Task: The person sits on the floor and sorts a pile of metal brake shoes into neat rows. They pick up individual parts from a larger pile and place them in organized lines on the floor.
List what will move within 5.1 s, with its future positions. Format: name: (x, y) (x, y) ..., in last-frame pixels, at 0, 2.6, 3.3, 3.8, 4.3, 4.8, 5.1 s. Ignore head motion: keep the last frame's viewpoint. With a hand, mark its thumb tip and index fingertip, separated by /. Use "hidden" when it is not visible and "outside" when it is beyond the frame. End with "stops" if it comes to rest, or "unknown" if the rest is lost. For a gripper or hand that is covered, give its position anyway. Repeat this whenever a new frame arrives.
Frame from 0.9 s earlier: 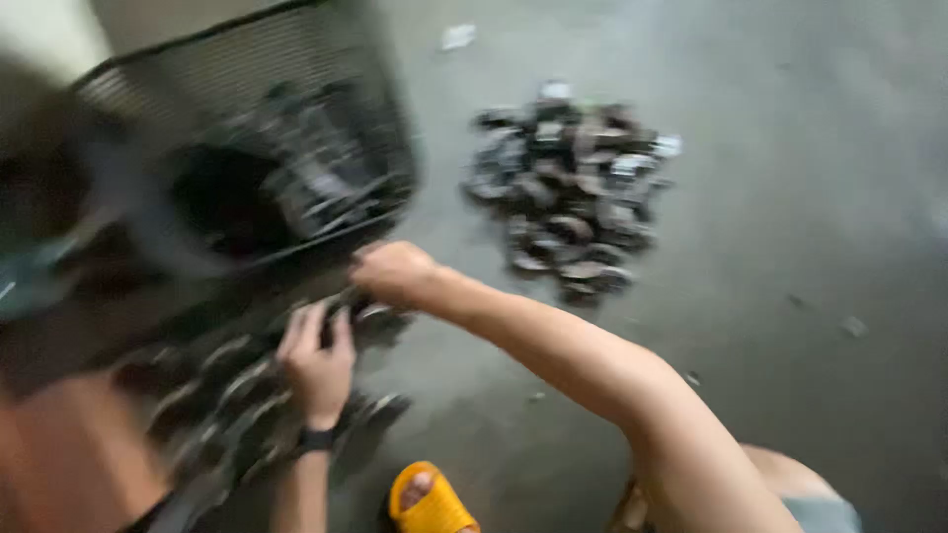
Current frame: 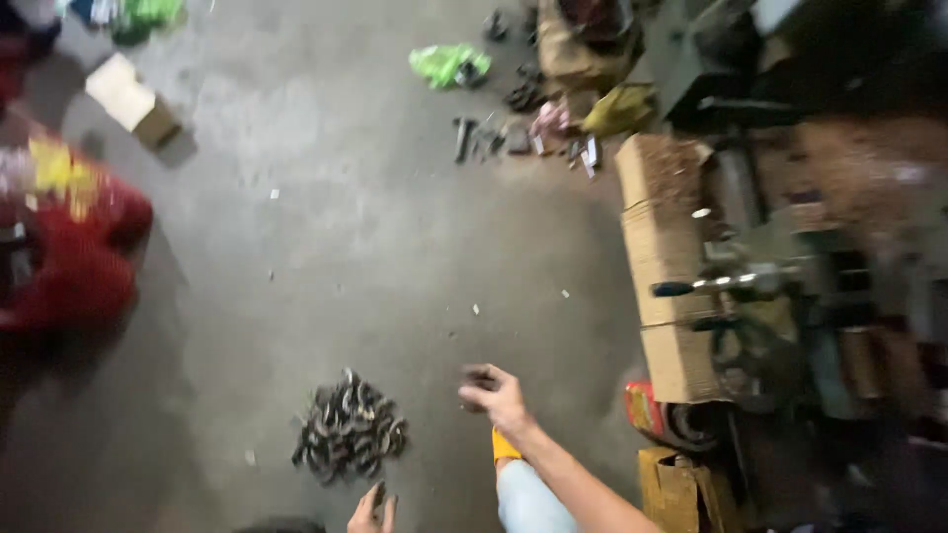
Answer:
left hand: (392, 492)/(379, 479) (326, 515)/(329, 519) outside outside unknown
right hand: (466, 387)/(463, 373) (334, 408)/(332, 401) outside unknown

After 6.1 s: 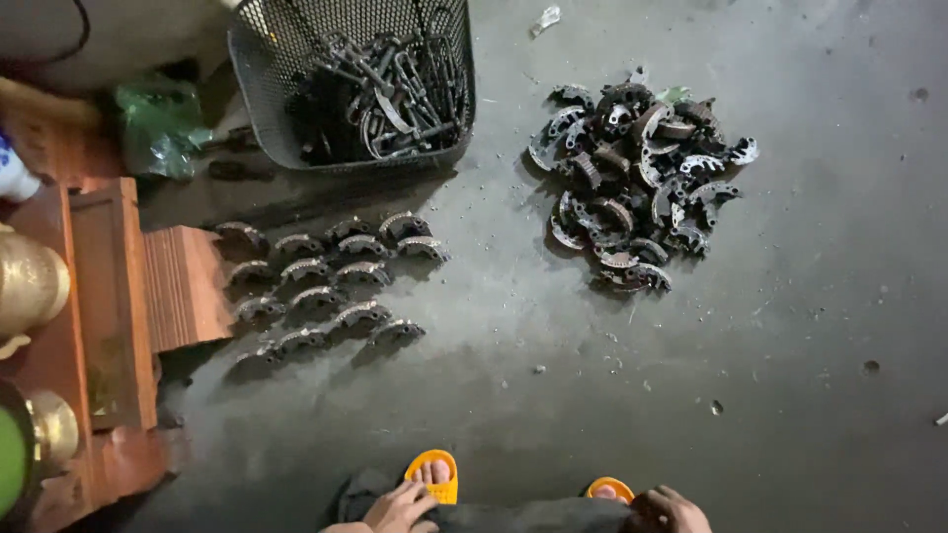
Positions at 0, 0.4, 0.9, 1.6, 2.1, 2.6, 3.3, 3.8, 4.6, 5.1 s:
grey-green cloth: (511, 518) (530, 508) (530, 500) (536, 520) stops
dark brake shoe: (646, 511) (646, 499) (645, 481) (645, 486) (665, 327) (626, 316) (772, 263) stops
brown-lined brake shoe: hidden hidden (611, 272) (611, 272) (611, 272) (611, 272) (609, 252) (750, 294) (784, 276) (784, 276)
left hand: (430, 521)/(435, 497) (418, 450)/(414, 433) (429, 458)/(422, 443) (470, 454)/(468, 445) (531, 339)/(527, 324) (519, 330)/(534, 297) (513, 338)/(526, 295) (522, 329)/(542, 285) (525, 312)/(548, 273) (526, 319)/(551, 273)
right hand: (638, 510)/(638, 489) (665, 486)/(674, 456) (635, 476)/(638, 450) (646, 483)/(637, 455) (655, 326)/(658, 315) (633, 328)/(642, 312) (601, 281)/(603, 264) (759, 289)/(764, 294) (667, 223)/(661, 197) (776, 260)/(803, 249)

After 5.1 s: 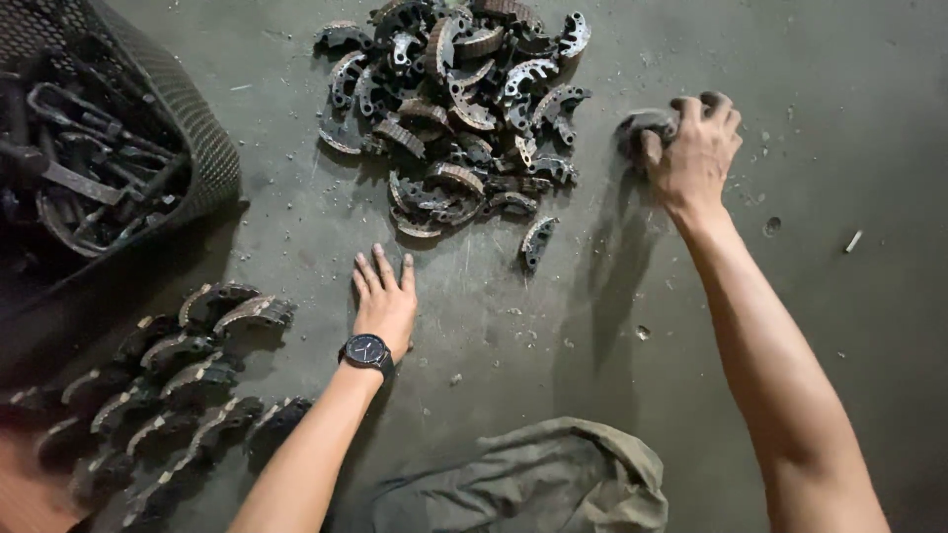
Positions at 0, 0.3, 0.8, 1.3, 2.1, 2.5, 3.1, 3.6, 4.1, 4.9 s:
black brake shoe: (708, 104) (660, 75) stops
grey metal brake shoe: hidden hidden hidden (581, 160) (426, 284) (407, 295) (413, 309) (413, 312) (406, 317) (410, 330)
grey metal brake shoe: hidden hidden hidden hidden (409, 208) (406, 266) (407, 289) (404, 293) (401, 299) (402, 311)
grey metal brake shoe: (536, 241) (536, 241) (536, 241) (536, 241) (536, 241) (536, 241) (535, 239) (498, 258) (437, 257) (391, 292)
silver brake shoe: (416, 228) (416, 228) (416, 228) (416, 228) (416, 228) (416, 228) (416, 228) (416, 228) (416, 228) (432, 251)
left hand: (398, 318)/(403, 254) (397, 321)/(402, 252) (396, 308)/(402, 252) (396, 306)/(402, 251) (416, 300)/(396, 264) (412, 311)/(382, 291) (413, 321)/(388, 281) (410, 322)/(384, 286) (406, 326)/(380, 289) (408, 338)/(374, 285)
right hand: (650, 132)/(676, 108) (530, 140)/(551, 101) (579, 140)/(574, 152) (561, 163)/(570, 165) (444, 240)/(434, 227) (432, 256)/(444, 250) (527, 239)/(527, 234) (516, 257)/(502, 247) (435, 266)/(449, 245) (453, 271)/(459, 253)

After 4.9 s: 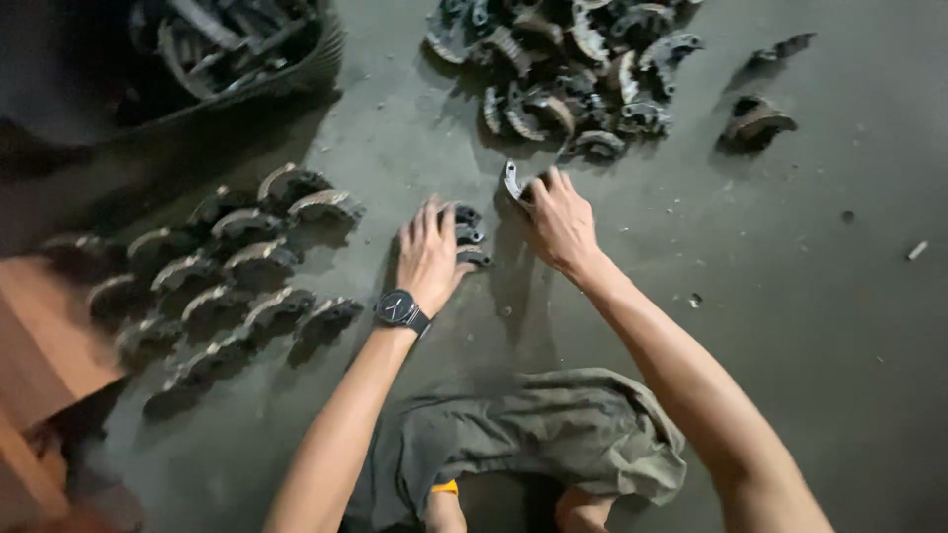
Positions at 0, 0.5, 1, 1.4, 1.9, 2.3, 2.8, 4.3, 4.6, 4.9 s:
silver brake shoe: (514, 184) (705, 114) (740, 87) (740, 87) hidden hidden hidden hidden hidden hidden
grey metal brake shoe: (644, 117) (644, 117) (644, 117) (669, 137) (757, 83) (757, 83) (757, 83) hidden hidden hidden
yellowish brake shoe: hidden hidden hidden hidden hidden (637, 155) (754, 61) stops
tan-lined brake shoe: (597, 144) (597, 144) (597, 144) (597, 144) (597, 144) (597, 144) (604, 155) hidden (796, 117) (796, 117)
grey metal brake shoe: (670, 53) (670, 53) (670, 53) (670, 53) (670, 53) (670, 53) (670, 53) (670, 53) (685, 38) (684, 61)
right hand: (530, 209)/(542, 191) (709, 128)/(724, 115) (689, 146)/(703, 117) (663, 155)/(679, 141) (666, 136)/(682, 103) (663, 166)/(650, 161) (595, 166)/(624, 138) (747, 72)/(739, 49) (693, 58)/(709, 22) (706, 72)/(716, 65)

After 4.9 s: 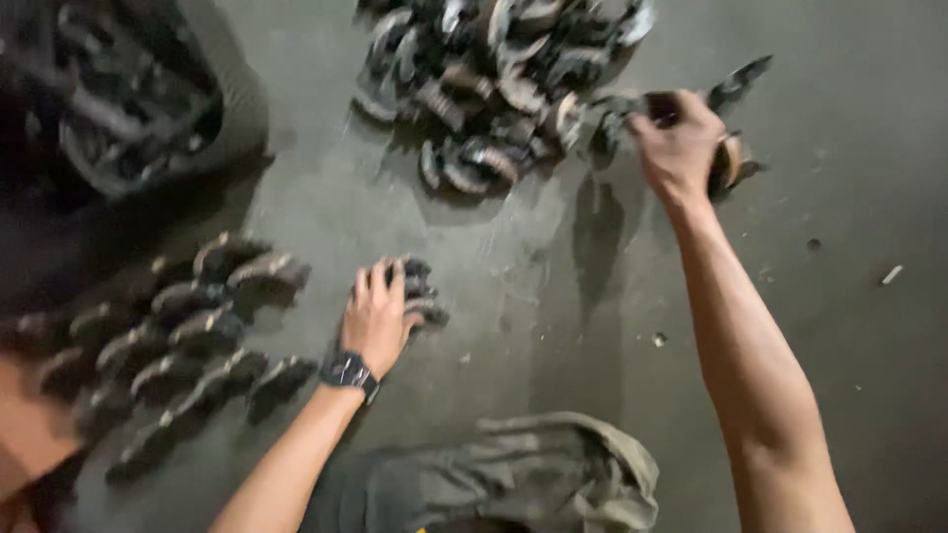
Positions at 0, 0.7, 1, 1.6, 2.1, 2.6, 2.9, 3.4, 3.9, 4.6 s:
grey metal brake shoe: (413, 268) (413, 268) (413, 268) (413, 268) (413, 268) (412, 290) stops
grey metal brake shoe: (612, 113) (470, 302) (470, 302) (470, 302) (462, 302) (465, 301) (474, 302) stops
grey metal brake shoe: hidden (617, 122) (634, 127) (594, 239) stops
grey metal brake shoe: hidden hidden hidden hidden (431, 195) (431, 195) (431, 195) (459, 239) (463, 248) (476, 278)
worn metal brake shoe: (495, 163) (495, 163) (495, 163) (495, 163) (495, 163) (495, 163) (495, 163) (495, 163) (495, 163) (521, 186)
left hand: (418, 320)/(400, 262) (418, 323)/(398, 265) (418, 321)/(397, 265) (437, 328)/(414, 279) (439, 338)/(417, 284) (422, 333)/(412, 294) stops
right hand: (637, 120)/(646, 112) (582, 154)/(617, 134) (623, 131)/(640, 114) (609, 250)/(604, 224) (491, 316)/(460, 283) (476, 311)/(454, 297) (471, 266)/(468, 240) (468, 219)/(492, 219) (478, 250)/(471, 225) (512, 193)/(534, 171)

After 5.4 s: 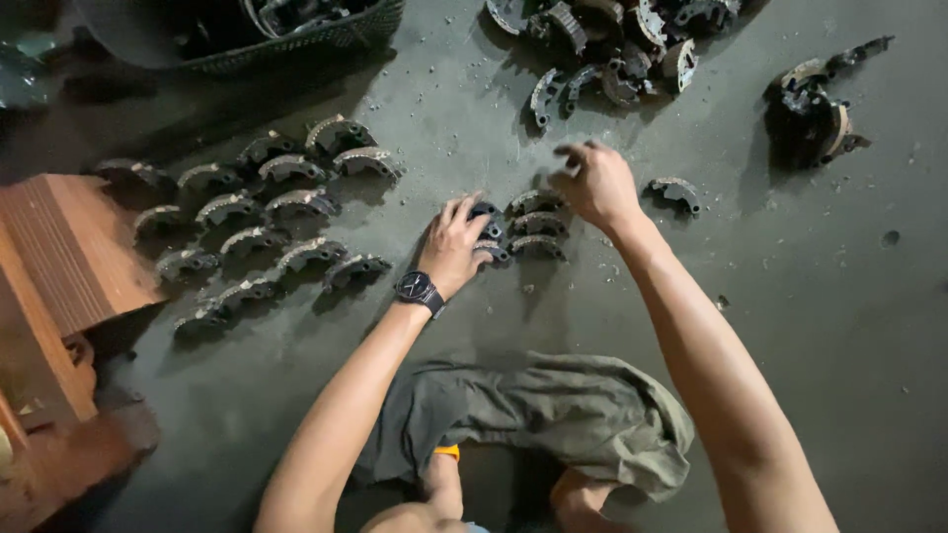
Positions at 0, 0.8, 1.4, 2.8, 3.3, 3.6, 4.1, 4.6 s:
silver brake shoe: (544, 98) (521, 177) (770, 210) (779, 218) stops
pale metal brake shoe: (680, 65) (680, 65) (680, 65) (687, 67) (815, 66) (871, 62) stops
dark metal brake shoe: hidden hidden hidden hidden hidden (696, 46) (682, 126) (569, 206)
left hand: (487, 260)/(486, 219) (500, 167)/(515, 162) (553, 205)/(553, 188) (544, 206)/(546, 205) (541, 198)/(546, 197) (539, 197)/(545, 193) (549, 196)/(557, 194) (553, 203)/(553, 201)
right hand: (550, 176)/(556, 155) (555, 190)/(551, 177) (779, 221)/(790, 195) (698, 101)/(701, 58) (797, 63)/(825, 41) (681, 49)/(695, 40) (701, 143)/(689, 153) (584, 237)/(581, 177)

